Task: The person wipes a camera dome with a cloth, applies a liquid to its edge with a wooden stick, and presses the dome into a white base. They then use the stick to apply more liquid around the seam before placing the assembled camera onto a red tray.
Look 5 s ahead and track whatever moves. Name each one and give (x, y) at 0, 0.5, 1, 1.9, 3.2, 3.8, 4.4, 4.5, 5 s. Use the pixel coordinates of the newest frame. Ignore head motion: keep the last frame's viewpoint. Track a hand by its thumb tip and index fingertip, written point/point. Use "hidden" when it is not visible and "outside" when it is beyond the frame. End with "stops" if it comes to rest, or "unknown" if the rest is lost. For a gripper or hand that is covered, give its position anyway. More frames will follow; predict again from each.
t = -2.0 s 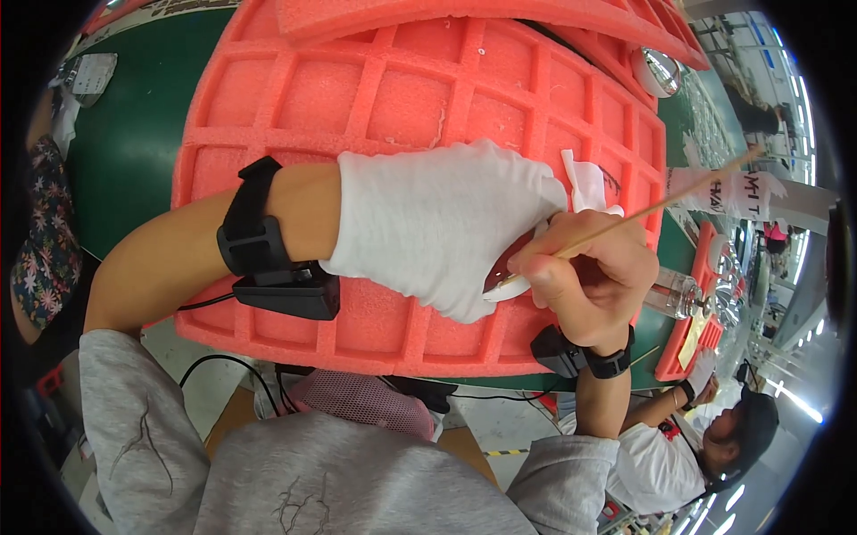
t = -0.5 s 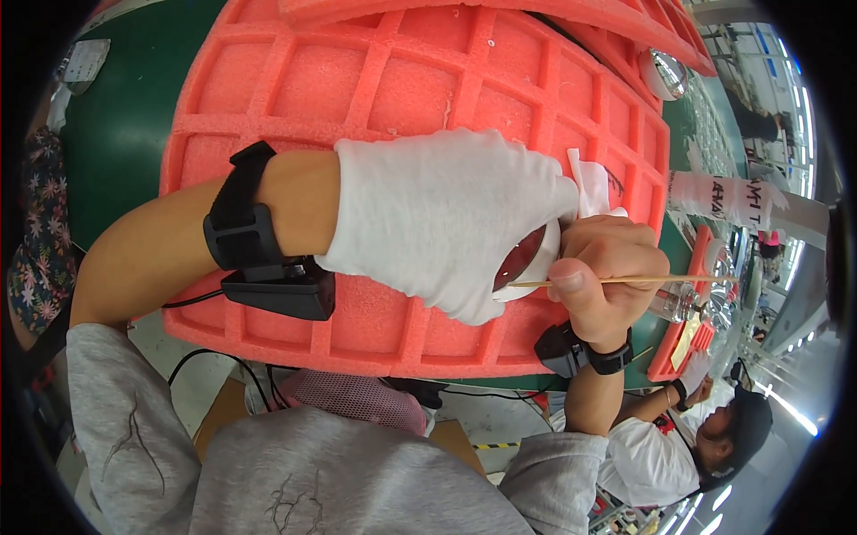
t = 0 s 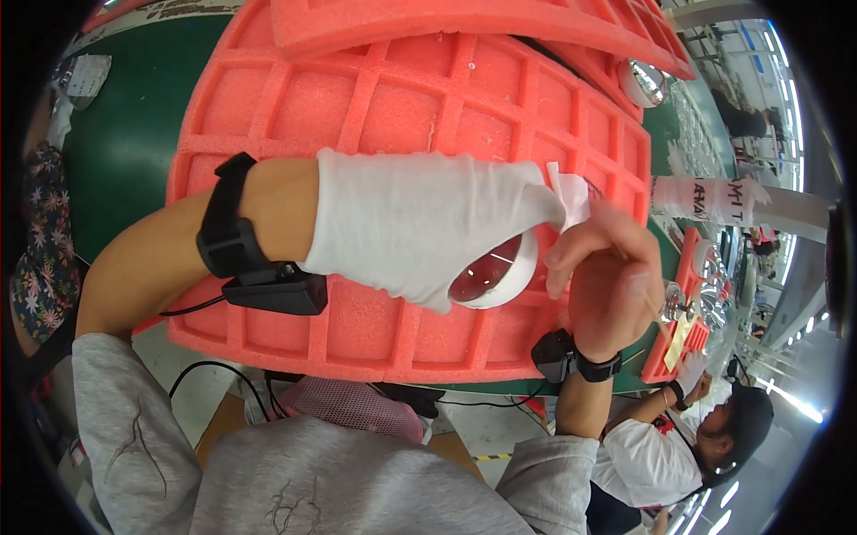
clear camera dome with white base: (490, 262) (497, 268) (494, 274) (494, 276) (498, 271) (500, 273) (488, 266) (475, 247) (475, 247)
thin wooden stick: (652, 308) (583, 329) (572, 311) (581, 308) (579, 311) (589, 309) (623, 308) (619, 302) (610, 294)
left hand: (486, 287)/(503, 244) (470, 272)/(478, 245) (468, 271)/(473, 232) (474, 265)/(475, 235) (471, 270)/(473, 240) (471, 271)/(468, 251) (466, 272)/(480, 230) (477, 289)/(504, 229) (516, 499)/(512, 510)
right hand: (621, 262)/(571, 221) (515, 287)/(527, 270) (511, 276)/(531, 261) (519, 288)/(530, 276) (515, 282)/(530, 267) (519, 298)/(533, 281) (565, 266)/(568, 272) (560, 248)/(566, 254) (552, 227)/(546, 236)

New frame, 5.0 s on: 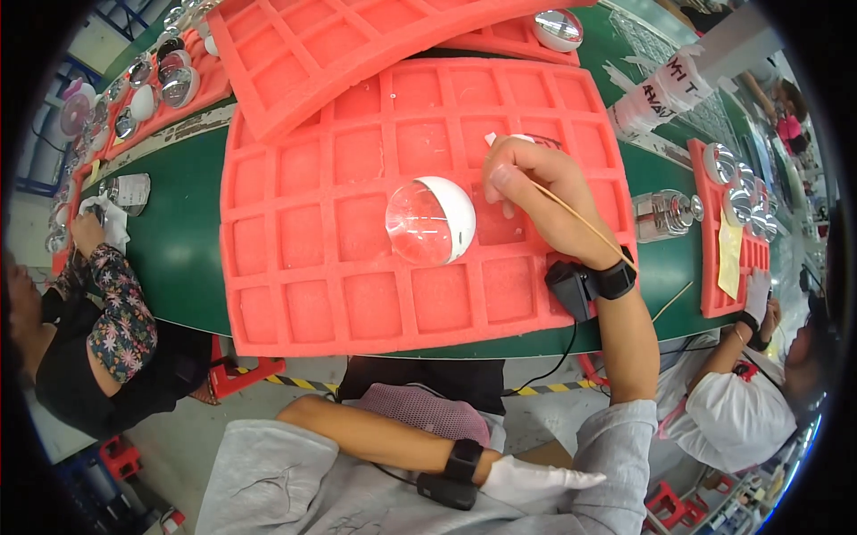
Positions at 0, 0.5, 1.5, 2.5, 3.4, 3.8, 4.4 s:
clear camera dome with white base: (430, 221) (430, 221) (454, 236) (445, 233) (447, 235) (447, 224) (449, 220)
thin wooden stick: (576, 218) (562, 186) (521, 135) (507, 135) (486, 206) (514, 242) (519, 250)
left hand: (587, 477)/(591, 493) (477, 459)/(523, 398) (454, 256)/(460, 223) (453, 261)/(462, 215) (453, 264)/(462, 217) (460, 265)/(466, 213) (455, 259)/(469, 203)
right hand: (488, 182)/(490, 192) (503, 158)/(484, 146) (467, 184)/(472, 204) (452, 203)/(459, 229) (453, 235)/(457, 239) (471, 226)/(462, 208) (475, 233)/(472, 217)

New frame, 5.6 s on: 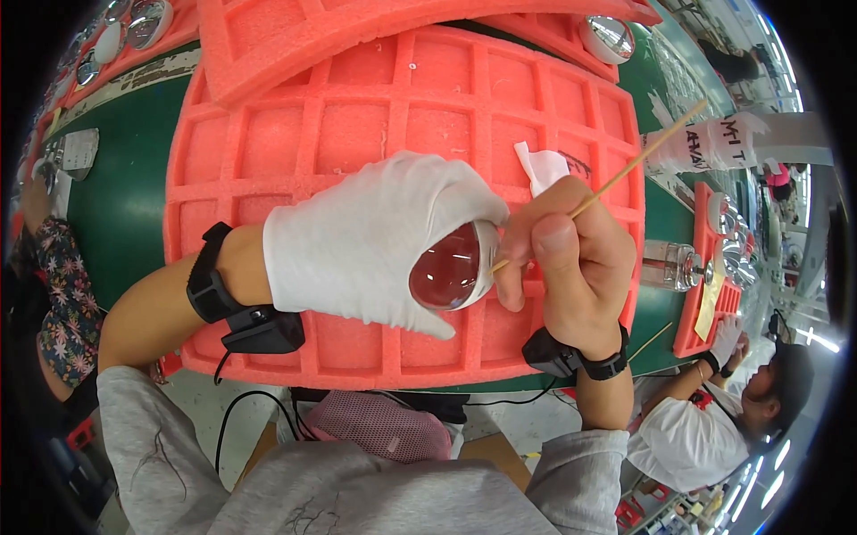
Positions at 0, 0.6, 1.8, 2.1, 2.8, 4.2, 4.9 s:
thin wooden stick: (603, 189) (567, 154) (570, 168) (569, 162) (571, 178) (590, 189) (587, 229)
left hand: (450, 297)/(477, 243) (449, 280)/(463, 243) (447, 296)/(468, 250) (446, 289)/(463, 251) (443, 297)/(464, 255) (441, 295)/(462, 253) (439, 296)/(473, 249)
right hand: (545, 223)/(513, 246) (506, 202)/(496, 242) (530, 193)/(501, 244) (526, 191)/(503, 243) (525, 202)/(501, 251) (520, 229)/(498, 255) (493, 261)/(482, 277)

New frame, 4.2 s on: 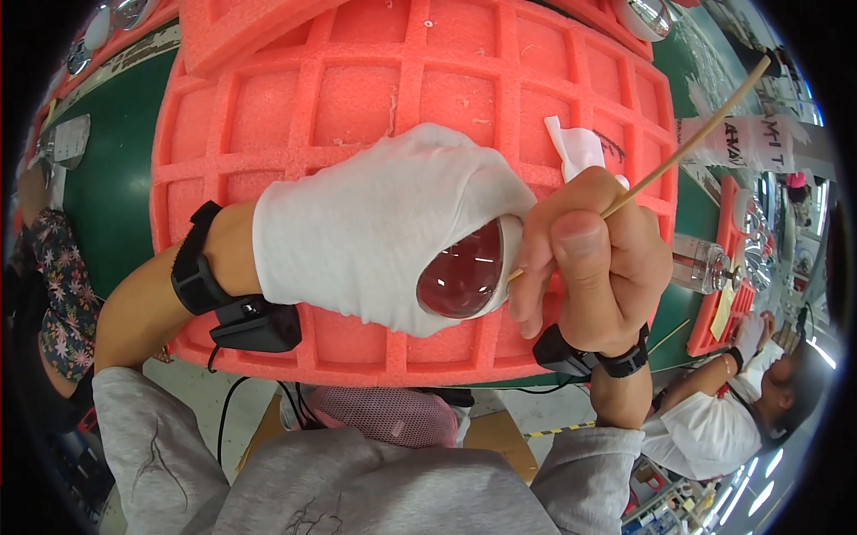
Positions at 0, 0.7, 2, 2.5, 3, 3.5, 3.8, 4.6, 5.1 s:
clear camera dome with white base: (466, 267) (466, 262) (467, 263) (465, 261) (470, 263) (469, 263) (468, 263) (481, 251) (485, 254)
thin wooden stick: (645, 181) (634, 227) (640, 189) (635, 187) (642, 185) (639, 188) (640, 196) (567, 398) (587, 395)
left hand: (456, 286)/(483, 239) (454, 287)/(495, 235) (465, 286)/(490, 243) (456, 287)/(494, 236) (458, 284)/(495, 232) (459, 286)/(494, 228) (457, 283)/(496, 227) (469, 277)/(507, 207) (462, 283)/(500, 215)
right hand: (560, 223)/(529, 250) (523, 257)/(507, 273) (562, 218)/(529, 256) (565, 216)/(531, 258) (559, 219)/(530, 257) (562, 218)/(532, 254) (546, 240)/(521, 262) (524, 273)/(523, 256) (528, 271)/(533, 258)

